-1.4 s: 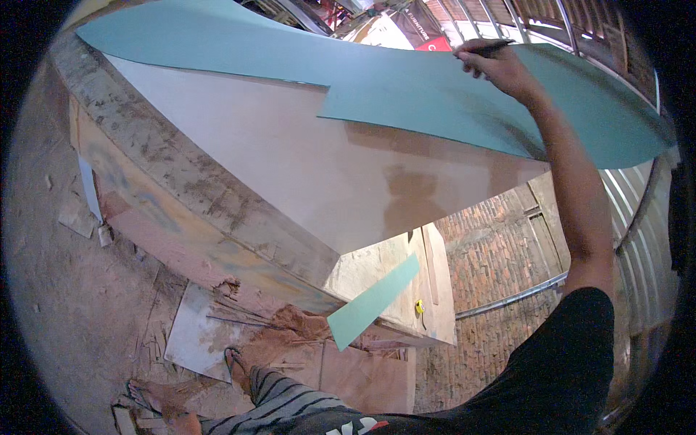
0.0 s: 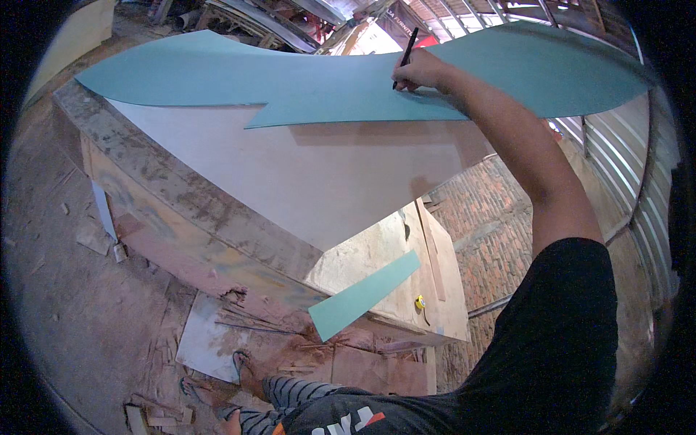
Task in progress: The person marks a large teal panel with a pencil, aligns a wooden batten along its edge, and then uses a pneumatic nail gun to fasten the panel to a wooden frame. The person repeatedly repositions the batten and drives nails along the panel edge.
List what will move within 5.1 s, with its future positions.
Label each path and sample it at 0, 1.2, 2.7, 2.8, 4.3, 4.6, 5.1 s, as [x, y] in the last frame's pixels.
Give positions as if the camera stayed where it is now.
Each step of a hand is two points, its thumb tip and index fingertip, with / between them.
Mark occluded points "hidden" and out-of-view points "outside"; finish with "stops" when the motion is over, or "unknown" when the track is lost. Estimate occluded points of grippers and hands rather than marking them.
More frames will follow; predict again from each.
black marking pen: [407, 54] [418, 47] [38, 136] [45, 116] [144, 68] [184, 55] [201, 55]
left hand: [236, 407]/[221, 407] outside unknown
right hand: [393, 75]/[397, 78] [404, 43]/[407, 44] [33, 142]/[39, 141] [39, 120]/[45, 119] [142, 68]/[147, 71] [185, 53]/[188, 58] [201, 71]/[192, 77]

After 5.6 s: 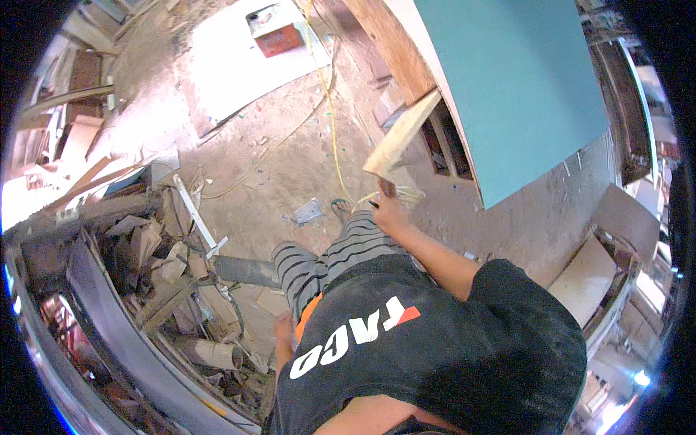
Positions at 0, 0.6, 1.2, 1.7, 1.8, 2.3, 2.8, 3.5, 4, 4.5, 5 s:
black marking pen: [374, 204] hidden hidden [431, 163] [405, 196] [372, 241] [364, 238] [392, 214] [403, 206] [337, 180] hidden
left hand: [290, 311]/[289, 313] [277, 276]/[273, 275] [291, 278]/[283, 278] [291, 275]/[278, 271] [294, 274]/[275, 265] [302, 271]/[274, 256] [297, 272]/[272, 256] [280, 262]/[272, 267] [246, 238]/[247, 244] [193, 224]/[192, 230] [181, 170]/[180, 177]
right hand: [376, 203]/[377, 184] [474, 151]/[490, 149] [466, 154]/[483, 145] [424, 173]/[439, 164] [397, 201]/[408, 189] [365, 245]/[372, 244] [359, 243]/[366, 240] [385, 220]/[391, 217] [397, 210]/[406, 212] [331, 188]/[340, 194] [337, 108]/[339, 117]

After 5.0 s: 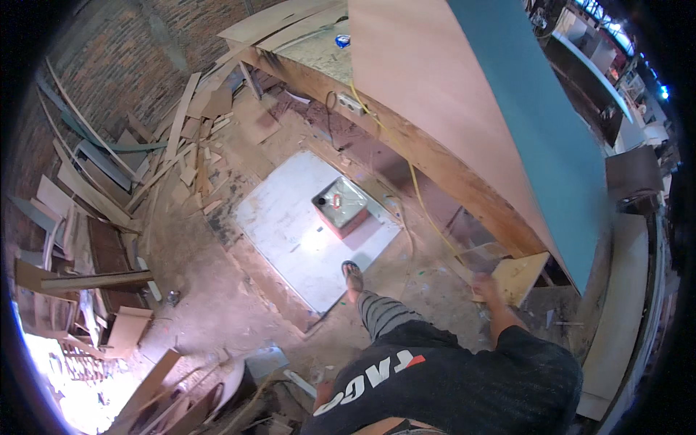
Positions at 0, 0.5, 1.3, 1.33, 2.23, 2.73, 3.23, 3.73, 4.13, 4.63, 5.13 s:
black marking pen: hidden hidden hidden hidden hidden [234, 255] [242, 319] [315, 305] [420, 273] [560, 206] [540, 85]
long slotted plywood batten: [291, 33] [291, 33] [291, 33] [291, 33] [282, 26] outside outside outside [465, 37] [463, 6] [488, 5]
left hand: [337, 379]/[336, 385] [242, 288]/[242, 295] [220, 86]/[207, 81] [222, 79]/[208, 72] [245, 60]/[244, 51] [254, 47]/[256, 37] [266, 25]/[257, 6] [346, 79]/[322, 29] [386, 135]/[382, 81] [401, 59]/[415, 11] [426, 60]/[441, 12]
right hand: [474, 287]/[475, 291] [426, 278]/[426, 282] [331, 226]/[333, 228] [328, 219]/[329, 221] [222, 219]/[227, 225] [234, 247]/[234, 252] [243, 314]/[243, 313] [268, 334]/[266, 334] [409, 374]/[417, 377] [552, 191]/[549, 196] [531, 73]/[529, 76]

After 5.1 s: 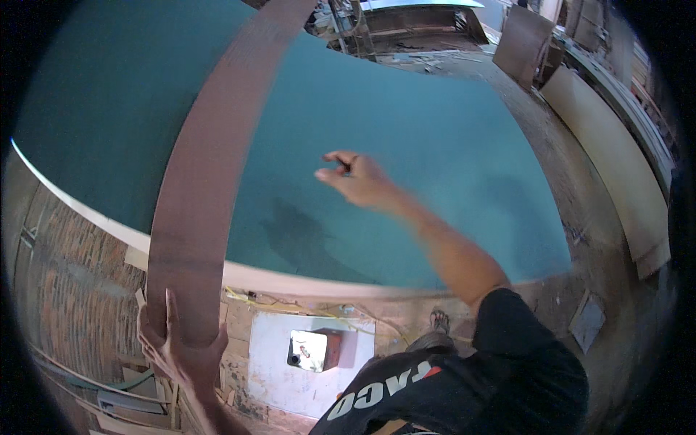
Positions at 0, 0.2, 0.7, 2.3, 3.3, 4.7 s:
black marking pen: [343, 165] [281, 128] [298, 101] [305, 107] [305, 116] [329, 98]
long slotted plywood batten: [212, 147] [239, 95] [273, 95] [270, 189] [274, 175] [310, 91]
left hand: [210, 335]/[167, 292] [219, 335]/[170, 283] [261, 284]/[214, 227] [280, 275]/[242, 226] [279, 277]/[244, 230] [295, 147]/[285, 128]
right hand: [316, 177]/[326, 162] [265, 124]/[277, 127] [279, 108]/[293, 101] [295, 122]/[305, 114] [304, 110]/[303, 106] [324, 97]/[324, 102]

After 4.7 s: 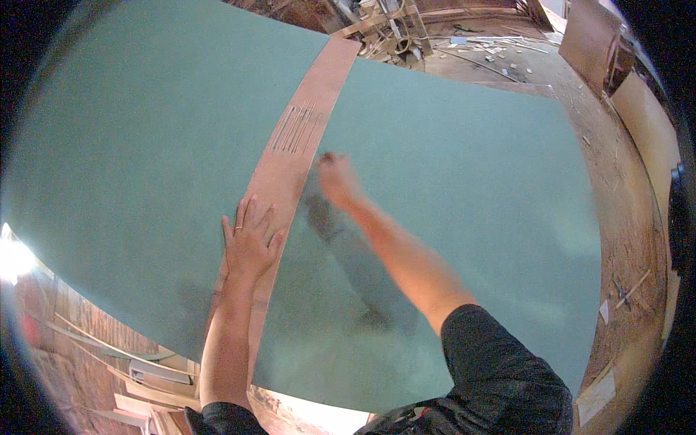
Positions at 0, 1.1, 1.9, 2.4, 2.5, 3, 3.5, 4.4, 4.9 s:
black marking pen: [327, 158] [351, 74] [268, 323] [293, 346] [322, 333] [340, 325] [333, 326] [381, 317] [349, 282]
long slotted plywood batten: [277, 185] [276, 195] [279, 267] [279, 209] [278, 214] [276, 203] [235, 190] [211, 215] [275, 271]
left hand: [279, 233]/[270, 208] [277, 243]/[269, 215] [286, 225]/[277, 199] [302, 234]/[274, 200] [300, 237]/[271, 205] [295, 236]/[263, 208] [242, 224]/[218, 201] [226, 249]/[201, 226] [302, 291]/[261, 266]
right hand: [318, 160]/[323, 161] [353, 77]/[356, 69] [278, 349]/[274, 336] [307, 360]/[305, 351] [327, 340]/[325, 331] [348, 332]/[345, 324] [340, 335]/[338, 325] [367, 316]/[366, 321] [340, 292]/[338, 267]

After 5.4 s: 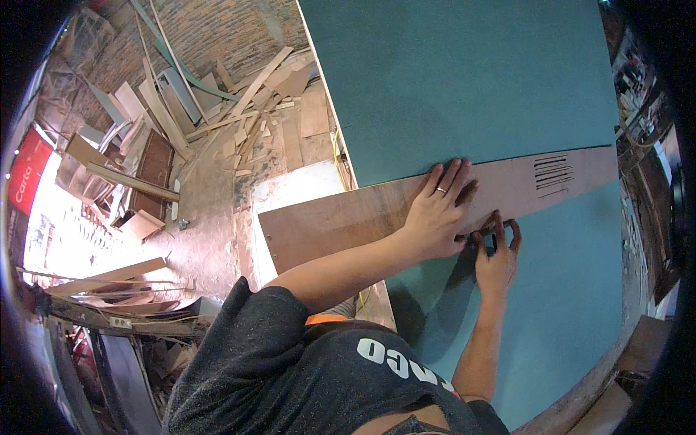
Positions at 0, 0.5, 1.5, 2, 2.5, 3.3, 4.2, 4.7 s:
black marking pen: [492, 231] [481, 121] hidden hidden hidden [514, 92] [605, 134] [597, 103]
long slotted plywood batten: [478, 196] [437, 93] [404, 86] [398, 86] [401, 88] [509, 65] [506, 59] [508, 65]
left hand: [464, 236]/[474, 185] [425, 134]/[435, 88] [476, 91]/[486, 50] [475, 90]/[483, 46] [479, 90]/[484, 47] [457, 84]/[473, 44] [459, 84]/[478, 45] [466, 84]/[488, 49]
right hand: [477, 235]/[498, 212] [466, 126]/[484, 104] [511, 91]/[526, 82] [506, 87]/[525, 79] [511, 90]/[531, 81] [496, 90]/[517, 81] [609, 132]/[607, 136] [600, 101]/[598, 105]

